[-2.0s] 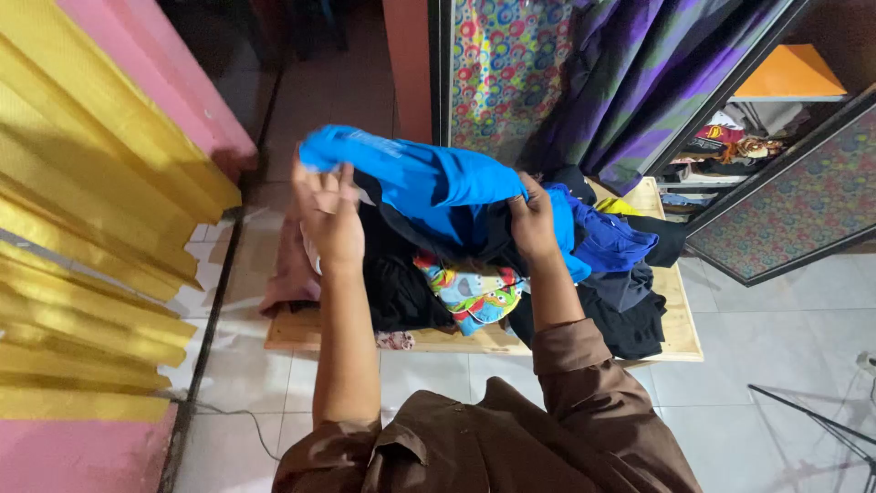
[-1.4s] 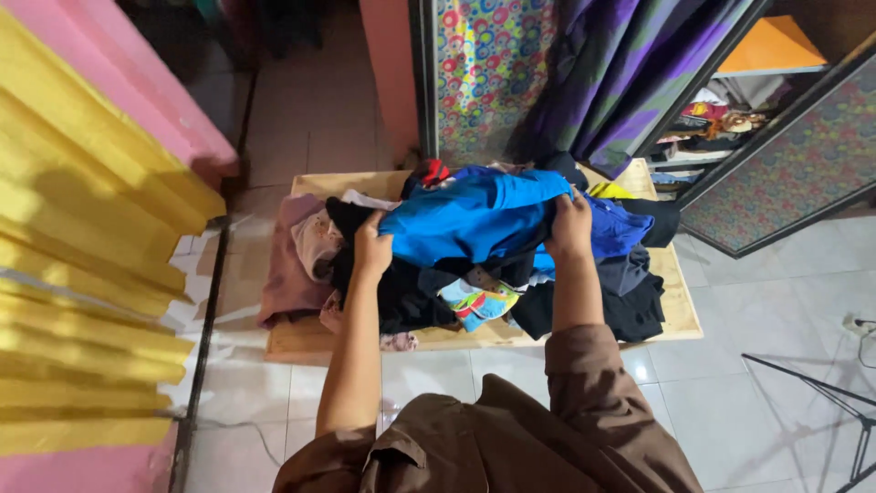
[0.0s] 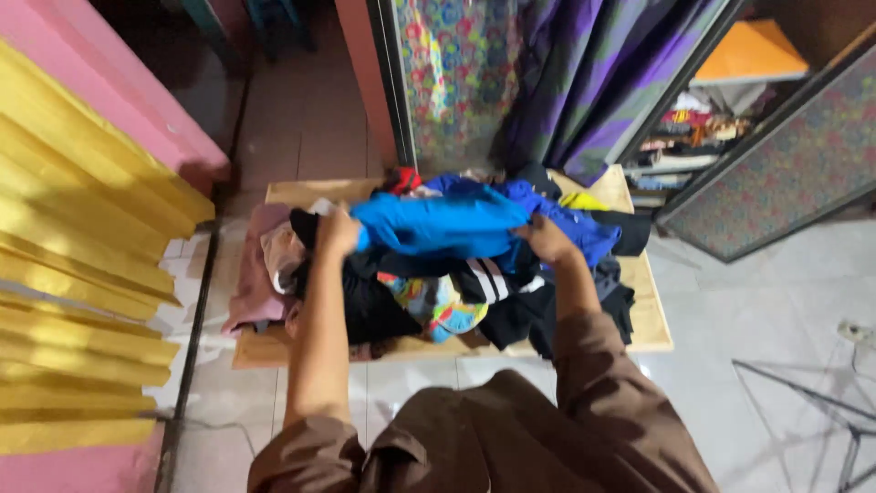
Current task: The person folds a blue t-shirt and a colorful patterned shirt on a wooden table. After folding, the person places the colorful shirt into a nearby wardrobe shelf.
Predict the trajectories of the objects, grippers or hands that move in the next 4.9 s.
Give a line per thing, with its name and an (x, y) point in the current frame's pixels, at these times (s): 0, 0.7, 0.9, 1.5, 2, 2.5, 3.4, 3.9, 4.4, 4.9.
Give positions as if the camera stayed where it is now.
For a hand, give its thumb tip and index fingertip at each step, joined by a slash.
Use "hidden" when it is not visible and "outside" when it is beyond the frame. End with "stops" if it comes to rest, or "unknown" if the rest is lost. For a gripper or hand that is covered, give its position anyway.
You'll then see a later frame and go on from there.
blue shirt with black striped sleeves: (441, 233) (416, 147) (493, 181) (488, 238) (484, 241) (496, 253) (469, 246) (393, 248) (417, 252) (444, 249)
left hand: (354, 219)/(346, 207) (304, 68)/(260, 20) (443, 138)/(427, 93) (417, 225)/(414, 218) (412, 267)/(388, 256) (406, 273)/(403, 276) (357, 242)/(365, 239) (271, 262)/(286, 251) (330, 266)/(322, 253) (312, 256)/(306, 261)
right hand: (512, 234)/(507, 210) (520, 158)/(510, 131) (569, 197)/(568, 183) (538, 250)/(567, 227) (473, 306)/(476, 282) (431, 289)/(436, 263) (424, 224)/(429, 219) (443, 190)/(456, 157) (500, 281)/(544, 273) (618, 256)/(610, 255)

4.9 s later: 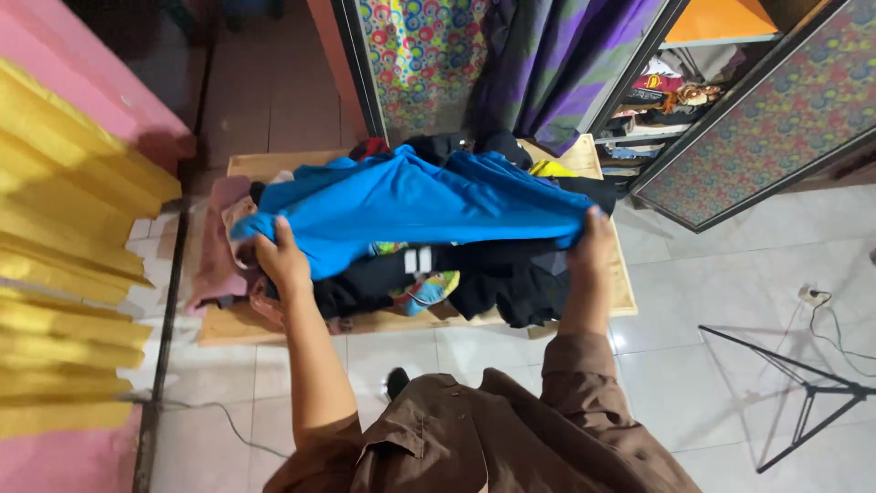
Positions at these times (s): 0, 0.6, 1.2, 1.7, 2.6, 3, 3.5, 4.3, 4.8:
blue shirt with black striped sleeves: (418, 205) (444, 229) (442, 241) (427, 238) (409, 229) (431, 223) (440, 204) (450, 214) (448, 220)
left hand: (282, 217)/(277, 223) (308, 271)/(291, 271) (304, 314)/(301, 319) (303, 255)/(288, 255) (477, 158)/(481, 157) (468, 123)/(470, 123) (541, 138)/(536, 104) (524, 231)/(518, 197) (506, 293)/(499, 241)
right hand: (591, 207)/(584, 207) (596, 230)/(587, 235) (615, 249)/(602, 246) (536, 254)/(558, 244) (524, 198)/(535, 187) (557, 161)/(563, 160) (592, 171)/(614, 162) (593, 219)/(592, 220) (588, 242)/(581, 237)

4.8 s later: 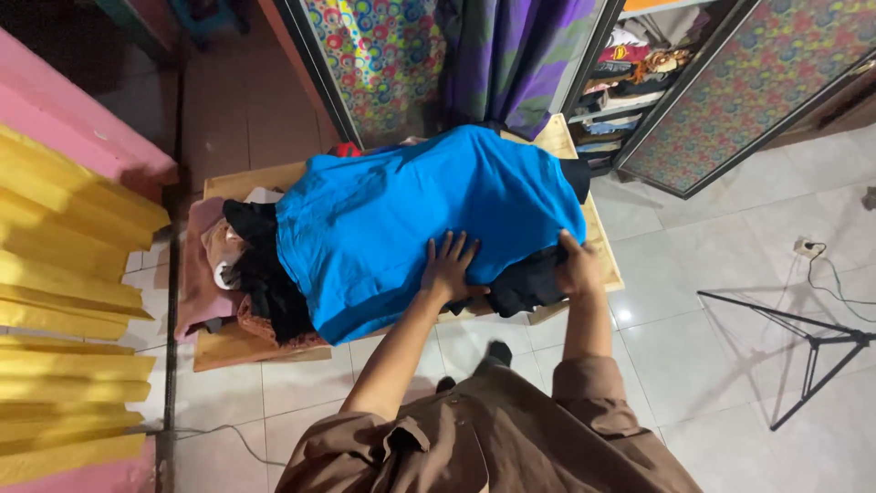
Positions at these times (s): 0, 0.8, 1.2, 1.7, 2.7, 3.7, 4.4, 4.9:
blue shirt with black striped sleeves: (422, 226) (432, 225) (438, 230) (444, 230) (453, 241) (446, 245) (444, 237) (457, 238)
left hand: (488, 293)/(476, 240) (428, 267)/(438, 247) (377, 312)/(349, 312) (371, 333)/(344, 323) (351, 359)/(338, 351) (352, 360)/(345, 350) (371, 356)/(365, 355) (329, 371)/(334, 356)
right hand: (565, 231)/(558, 226) (554, 246)/(543, 237) (564, 251)/(551, 246) (598, 254)/(594, 248) (626, 256)/(624, 262) (564, 289)/(563, 295) (601, 259)/(576, 248) (624, 238)/(593, 234)

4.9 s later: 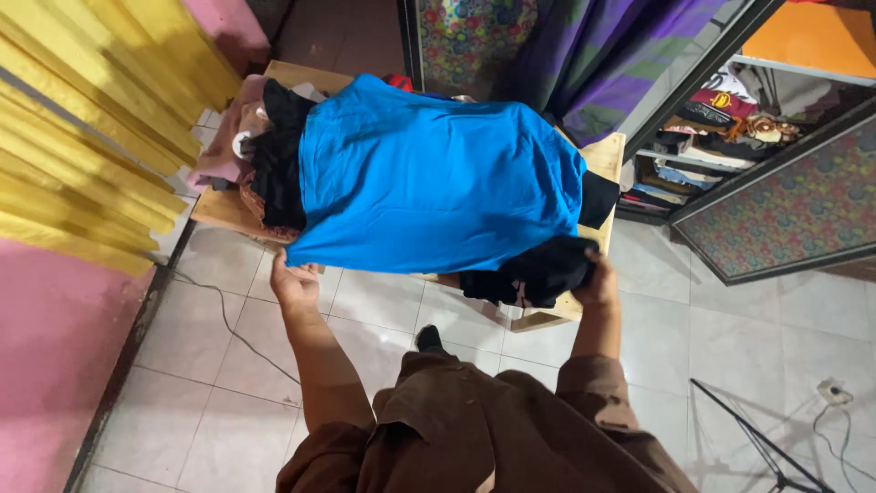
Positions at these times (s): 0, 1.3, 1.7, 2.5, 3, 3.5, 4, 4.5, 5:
blue shirt with black striped sleeves: (438, 181) (415, 143) (434, 143) (438, 146) (438, 144) (437, 140) (450, 137) (445, 138) (445, 144)
left hand: (278, 245)/(290, 237) (441, 200)/(439, 194) (453, 187)/(438, 159) (460, 200)/(463, 172) (482, 198)/(478, 172) (501, 147)/(505, 135) (324, 68)/(329, 55) (342, 88)/(343, 62) (355, 101)/(345, 107)
right hand: (588, 249)/(565, 236) (559, 107)/(548, 108) (555, 163)/(575, 155) (576, 187)/(581, 182) (594, 173)/(604, 164) (541, 190)/(545, 167) (538, 179)/(548, 152) (532, 166)/(554, 152) (534, 169)/(558, 159)

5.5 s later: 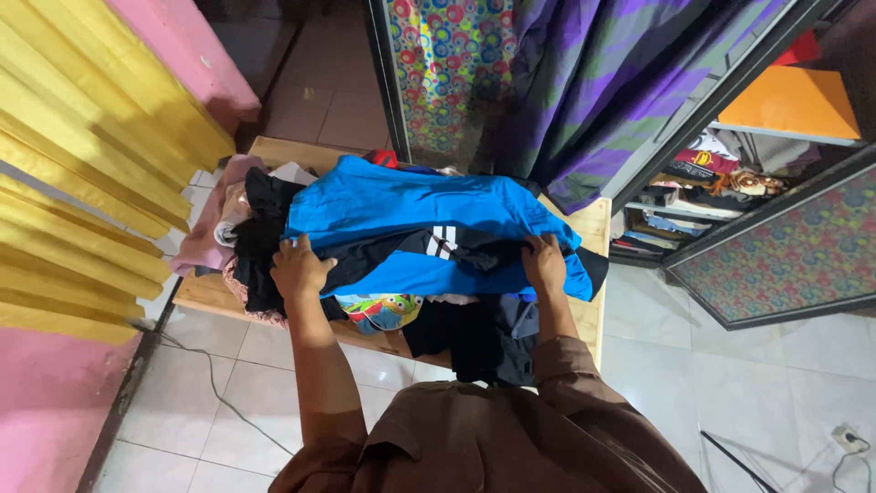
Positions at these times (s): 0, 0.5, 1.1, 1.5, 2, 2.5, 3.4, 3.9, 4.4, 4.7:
blue shirt with black striped sleeves: (435, 233) (440, 231) (436, 233) (439, 235) (439, 237) (430, 240) (411, 236) (414, 232) (421, 233) (422, 234)
left hand: (334, 262)/(304, 235) (303, 227)/(293, 223) (315, 212)/(304, 210) (310, 190)/(306, 184) (301, 232)/(302, 224) (286, 253)/(277, 254) (278, 239)/(271, 238) (283, 241)/(273, 245) (275, 235)/(267, 238) (328, 242)/(309, 235)
right hand: (523, 244)/(526, 231) (552, 224)/(552, 220) (560, 222)/(563, 220) (567, 243)/(575, 236) (564, 267)/(568, 256) (545, 257)/(560, 252) (442, 229)/(447, 227) (481, 216)/(489, 197) (525, 241)/(519, 227) (531, 264)/(531, 248)

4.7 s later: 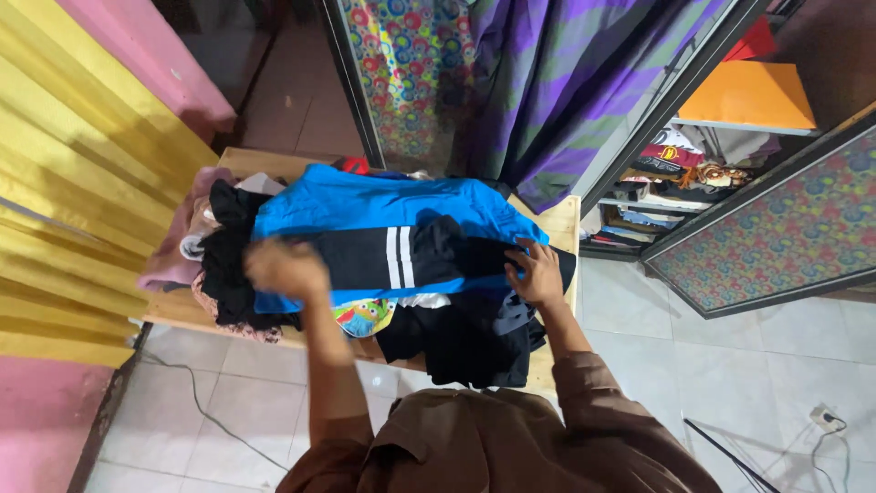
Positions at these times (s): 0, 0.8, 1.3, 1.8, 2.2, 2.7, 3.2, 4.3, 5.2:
blue shirt with black striped sleeves: (397, 240) (404, 237) (404, 239) (413, 239) (414, 239) (409, 233) (418, 246) (419, 245) (429, 246)
left hand: (302, 250)/(283, 244) (465, 215)/(450, 199) (471, 244)/(456, 217) (364, 189)/(348, 174) (363, 179)/(356, 164) (349, 181)/(351, 163) (363, 230)/(357, 212) (308, 190)/(303, 172) (380, 221)/(368, 206)
right hand: (507, 267)/(507, 250) (532, 252)/(548, 226) (483, 266)/(494, 232) (465, 178)/(488, 169) (486, 167)/(497, 172) (497, 162)/(502, 163) (477, 233)/(478, 212) (441, 214)/(445, 194) (495, 192)/(523, 182)

